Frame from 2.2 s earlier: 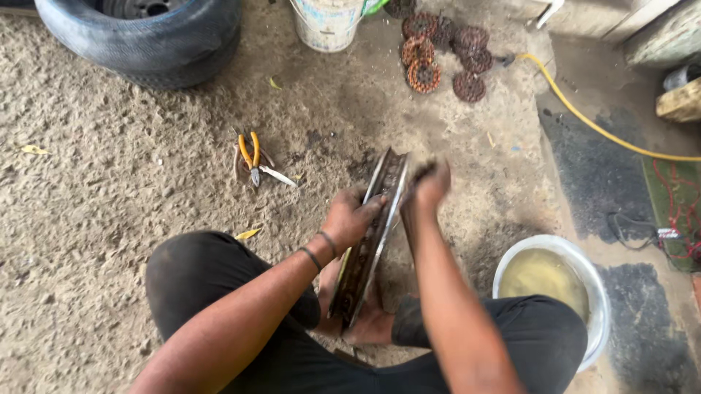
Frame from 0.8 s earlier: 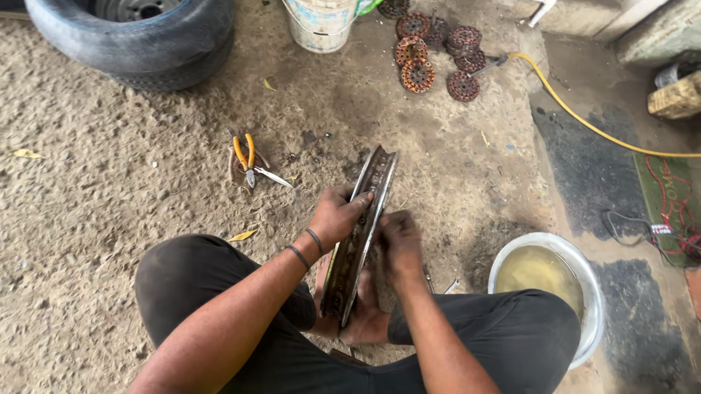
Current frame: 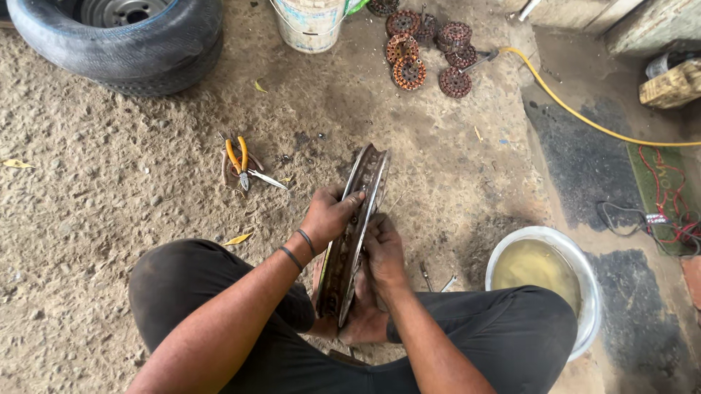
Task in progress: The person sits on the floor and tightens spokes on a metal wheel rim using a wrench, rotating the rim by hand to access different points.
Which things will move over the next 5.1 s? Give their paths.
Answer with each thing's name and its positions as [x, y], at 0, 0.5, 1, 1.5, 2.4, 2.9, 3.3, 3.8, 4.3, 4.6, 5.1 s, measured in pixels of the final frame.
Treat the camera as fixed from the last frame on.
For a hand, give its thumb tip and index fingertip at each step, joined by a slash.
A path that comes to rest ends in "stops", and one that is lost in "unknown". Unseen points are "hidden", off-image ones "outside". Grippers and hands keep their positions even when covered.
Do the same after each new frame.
metal socket wrench: [394, 207] [394, 200] [392, 183] hidden hidden [397, 195] [397, 196] [398, 197] [401, 214] [403, 224] [406, 241]
left hand: [362, 194]/[360, 204] [359, 194]/[357, 203] [367, 194]/[364, 195] [366, 196]/[365, 201] [367, 196]/[365, 197] [371, 195]/[372, 190] [364, 194]/[364, 199] [364, 196]/[362, 201] [374, 197]/[373, 202] [373, 196]/[373, 198] [372, 190]/[371, 191]
right hand: [365, 227]/[369, 225] [380, 199]/[382, 196] [383, 181]/[382, 175] [378, 218]/[381, 218] [387, 185]/[386, 182] [390, 195]/[388, 192] [374, 223]/[374, 224] [384, 196]/[384, 195] [393, 184]/[392, 184] [384, 227]/[384, 223] [417, 225]/[403, 234]

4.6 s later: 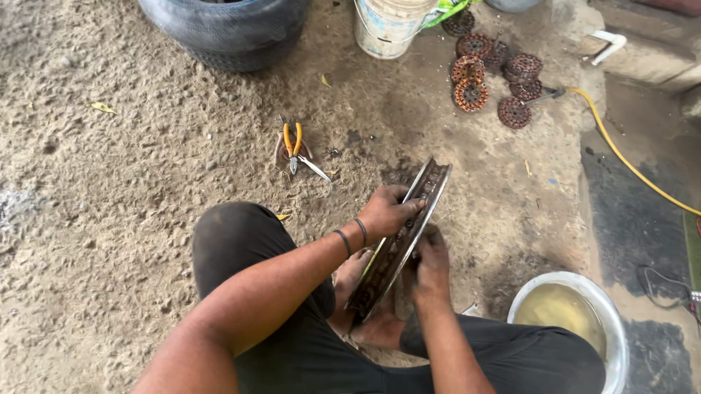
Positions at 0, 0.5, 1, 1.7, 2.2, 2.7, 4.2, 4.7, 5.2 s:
rusty metal spoked wheel rim: [399, 241] [395, 243] [405, 248] [408, 245] [443, 251] [428, 242] stops
metal socket wrench: [442, 237] [442, 254] hidden hidden hidden hidden hidden hidden hidden
left hand: [420, 203]/[418, 206] [421, 197]/[419, 198] [427, 209]/[422, 191] [409, 197]/[413, 194] [455, 216]/[463, 211] [436, 200]/[442, 198] [448, 206]/[444, 203] [444, 210]/[448, 204] [446, 210]/[449, 208]
right hand: [423, 235]/[424, 232] [456, 241]/[440, 247] [378, 301]/[384, 297] [395, 283]/[400, 278] [456, 257]/[451, 249] [437, 250]/[432, 247] [439, 254]/[431, 252] stops

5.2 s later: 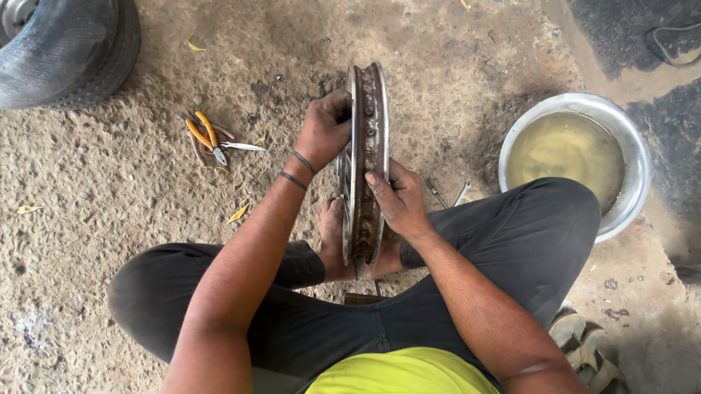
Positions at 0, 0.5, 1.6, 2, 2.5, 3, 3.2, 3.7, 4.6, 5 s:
rusty metal spoked wheel rim: [365, 164] [360, 170] [360, 172] [360, 170] [362, 171] [360, 169] [361, 169] [359, 178] [364, 182] [362, 165]
left hand: [367, 116]/[367, 112] [360, 104]/[358, 87] [364, 112]/[359, 100] [361, 110]/[357, 105] [364, 114]/[357, 106] [364, 116]/[357, 108] [364, 115]/[361, 105] [380, 112]/[373, 104] [507, 116]/[507, 111] [310, 135]/[313, 126]
right hand: [368, 175]/[367, 174] [374, 167]/[370, 159] [362, 174]/[359, 169] [361, 177]/[359, 171] [362, 179]/[359, 175] [361, 181]/[359, 177] [361, 181]/[359, 175] [352, 187]/[352, 177] [343, 191]/[340, 173] [342, 192]/[335, 179]

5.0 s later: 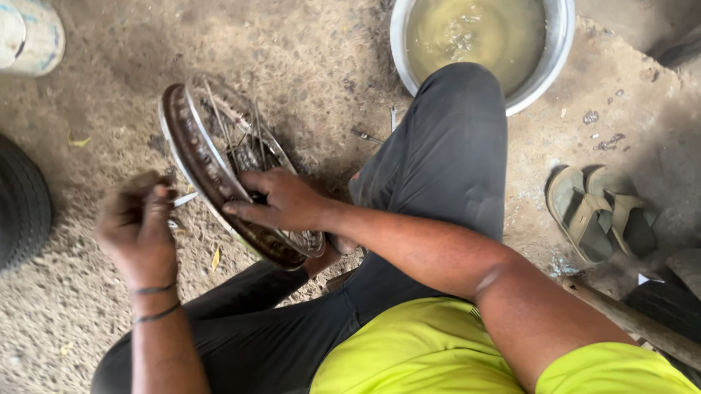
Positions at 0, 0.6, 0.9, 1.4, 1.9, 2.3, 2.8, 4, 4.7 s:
rusty metal spoked wheel rim: [241, 173] [240, 171] [225, 187] [228, 185] [224, 189] [236, 182] stops
metal socket wrench: hidden hidden [264, 172] [236, 128] [240, 161] [204, 99] [243, 171] [242, 120] [262, 138]
left hand: [163, 182]/[158, 174] [209, 175]/[209, 147] [197, 166]/[206, 161] [203, 164]/[217, 167] [203, 164]/[209, 163] [214, 154]/[219, 150] stops
right hand: [231, 213]/[230, 199] [248, 193]/[249, 183] [260, 179]/[263, 183] [231, 129]/[232, 136] [242, 162]/[231, 153] [181, 93]/[185, 82] [237, 176]/[247, 168] [228, 120]/[229, 109] [252, 139]/[255, 129]

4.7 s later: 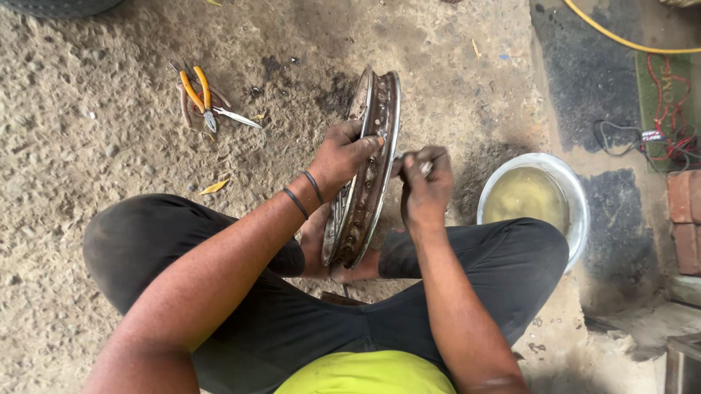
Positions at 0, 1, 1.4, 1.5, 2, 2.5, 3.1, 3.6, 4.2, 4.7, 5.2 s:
metal socket wrench: [412, 165] [410, 143] [410, 113] [409, 110] [413, 115] [405, 162] [392, 171] [391, 169] [391, 178] [408, 132] [408, 110]
right hand: [404, 159]/[414, 156] [403, 136]/[408, 136] [407, 119]/[406, 114] [406, 112]/[406, 106] [409, 113]/[409, 107] [396, 151]/[402, 149] [382, 175]/[390, 174] [387, 166]/[393, 164] [382, 169]/[385, 167] [400, 132]/[402, 131] [402, 115]/[403, 109]

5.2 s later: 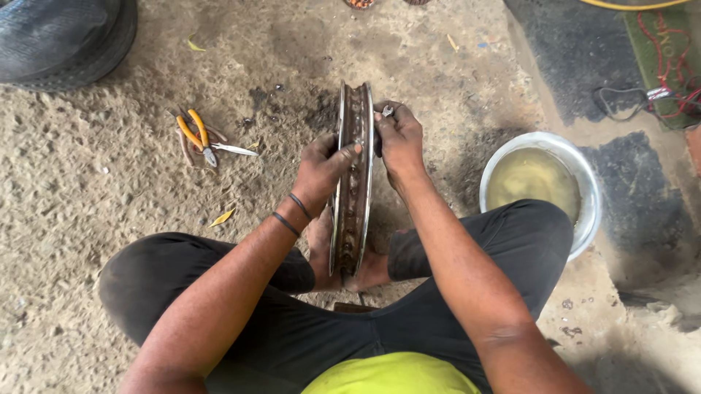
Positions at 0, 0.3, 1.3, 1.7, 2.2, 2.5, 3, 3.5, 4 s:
metal socket wrench: [384, 114] [385, 119] [387, 134] hidden hidden hidden hidden hidden hidden
left hand: [357, 150]/[357, 146] [353, 152]/[352, 149] [361, 154]/[352, 143] [361, 179]/[361, 162] [344, 152]/[341, 138] [346, 154]/[342, 134] [345, 156]/[339, 133] [344, 151]/[337, 126] [342, 151]/[334, 123]
right hand: [379, 119]/[379, 114] [364, 177]/[370, 175] [395, 122]/[389, 119] [374, 170]/[360, 172] [352, 160]/[341, 159] [355, 164]/[344, 163] [356, 164]/[344, 163] [358, 165]/[345, 163] [362, 165]/[346, 163]

